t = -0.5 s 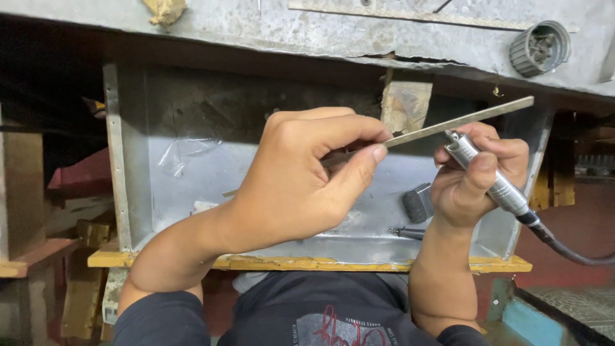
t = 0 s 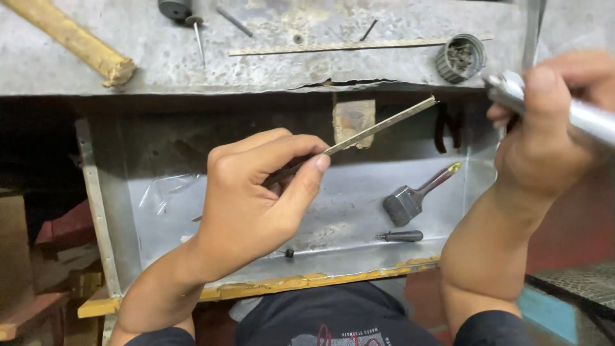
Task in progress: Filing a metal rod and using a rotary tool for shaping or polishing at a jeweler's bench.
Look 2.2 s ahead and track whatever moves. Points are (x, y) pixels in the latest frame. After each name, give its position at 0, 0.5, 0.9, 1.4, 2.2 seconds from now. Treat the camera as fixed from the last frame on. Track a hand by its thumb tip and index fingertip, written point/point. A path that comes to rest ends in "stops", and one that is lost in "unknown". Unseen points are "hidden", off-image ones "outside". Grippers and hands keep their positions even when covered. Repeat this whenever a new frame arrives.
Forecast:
thin flat metal rod: (329, 151) (324, 146) (331, 139) stops
silver rotary tool handpiece: (562, 111) (556, 48) (566, 49) (388, 192) (375, 190)
left hand: (323, 156)/(326, 161) (319, 153)/(325, 159) (325, 147)/(333, 147) (323, 145)/(310, 164) (322, 145)/(302, 167)
right hand: (545, 68)/(541, 82) (502, 9)/(528, 28) (585, 75)/(568, 61) (351, 178)/(382, 159) (341, 173)/(374, 156)

